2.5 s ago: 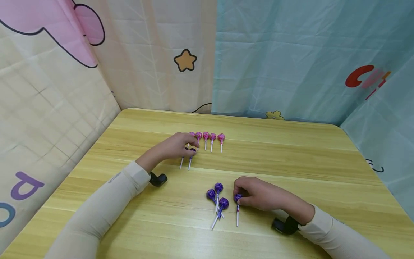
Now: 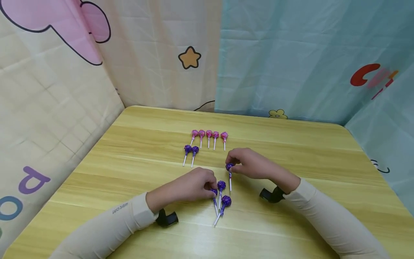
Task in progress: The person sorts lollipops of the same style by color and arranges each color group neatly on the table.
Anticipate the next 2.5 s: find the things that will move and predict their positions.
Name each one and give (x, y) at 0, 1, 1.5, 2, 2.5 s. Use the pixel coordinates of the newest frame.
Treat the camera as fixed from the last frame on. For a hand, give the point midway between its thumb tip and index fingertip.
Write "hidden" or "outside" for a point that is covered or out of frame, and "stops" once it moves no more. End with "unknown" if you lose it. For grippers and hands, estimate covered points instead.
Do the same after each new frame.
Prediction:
purple lollipop: (230, 175) (208, 157) (204, 157) stops
right hand: (227, 169) (205, 152) (202, 151) stops

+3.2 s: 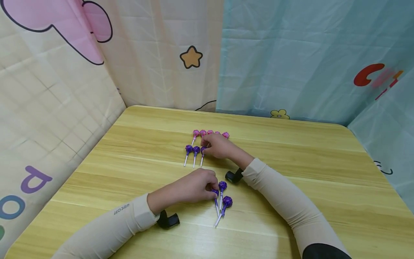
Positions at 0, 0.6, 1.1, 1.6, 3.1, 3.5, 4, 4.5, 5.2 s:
purple lollipop: (224, 211) (224, 211) (224, 211) (224, 211) (224, 211) (224, 211) (224, 211) (224, 210) (233, 209)

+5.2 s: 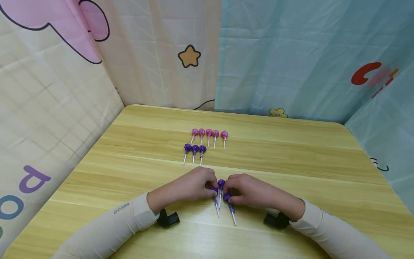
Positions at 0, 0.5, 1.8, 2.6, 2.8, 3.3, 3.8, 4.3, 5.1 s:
purple lollipop: (215, 200) (215, 201) (210, 154) stops
left hand: (214, 195) (214, 194) (210, 149) (211, 147) (211, 149) (211, 150) (211, 150) (211, 150) (208, 150)

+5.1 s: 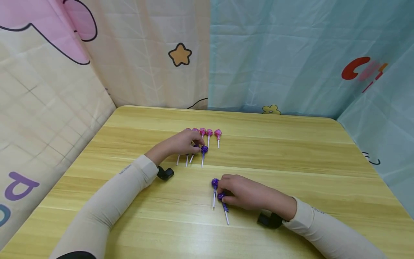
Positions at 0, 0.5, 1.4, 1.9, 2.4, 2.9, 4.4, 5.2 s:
purple lollipop: (225, 207) (225, 207) (225, 207) (226, 207) (226, 207) (225, 206) (225, 207) (230, 190)
left hand: (200, 149) (198, 150) (206, 149) (205, 150) (206, 150) (208, 151) (215, 184) (214, 187)
right hand: (219, 200) (219, 201) (219, 200) (219, 200) (220, 200) (220, 200) (220, 199) (224, 183)

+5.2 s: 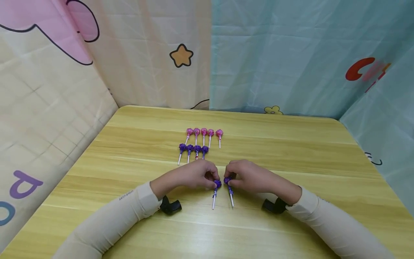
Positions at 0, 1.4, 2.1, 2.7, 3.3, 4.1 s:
purple lollipop: (230, 191) (213, 154) (211, 156) stops
right hand: (225, 184) (211, 148) (210, 151) (210, 151) (211, 151) (220, 152)

